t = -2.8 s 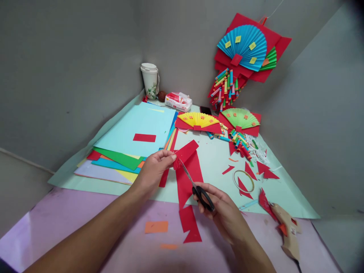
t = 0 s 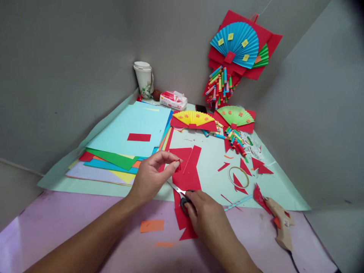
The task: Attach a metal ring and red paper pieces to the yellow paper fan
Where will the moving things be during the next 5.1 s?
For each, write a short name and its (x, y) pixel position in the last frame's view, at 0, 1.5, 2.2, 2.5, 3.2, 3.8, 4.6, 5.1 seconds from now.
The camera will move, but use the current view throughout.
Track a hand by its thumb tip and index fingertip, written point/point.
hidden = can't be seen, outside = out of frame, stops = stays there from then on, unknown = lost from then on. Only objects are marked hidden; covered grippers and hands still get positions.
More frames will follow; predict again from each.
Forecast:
black-handled scissors: (183, 196) (196, 205) stops
fringed red paper piece: (176, 165) (194, 188) (195, 187) (193, 186) (196, 189) stops
left hand: (180, 162)/(177, 163) (199, 190)/(200, 189) (199, 191)/(199, 185) (199, 190)/(198, 184) (196, 185)/(199, 185) (195, 185)/(197, 186) (194, 186)/(197, 187) (193, 185)/(196, 189)
right hand: (190, 204)/(184, 202) (202, 191)/(198, 189) (204, 190)/(198, 185) (203, 190)/(197, 186) (202, 188)/(197, 188) (202, 188)/(197, 187) stops

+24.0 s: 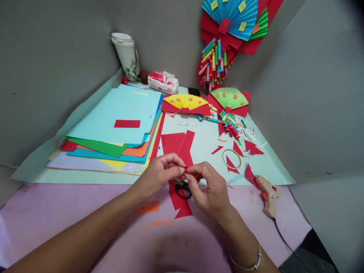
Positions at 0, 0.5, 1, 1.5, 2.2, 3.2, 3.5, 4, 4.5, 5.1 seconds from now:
left hand: (187, 170)/(184, 169) (186, 173)/(184, 172) (188, 172)/(186, 174) (188, 176)/(189, 176) (190, 173)/(188, 172) (194, 175)/(192, 175) (193, 174)/(191, 180) (193, 175)/(191, 181) (193, 177)/(192, 174) (188, 172)/(186, 176)

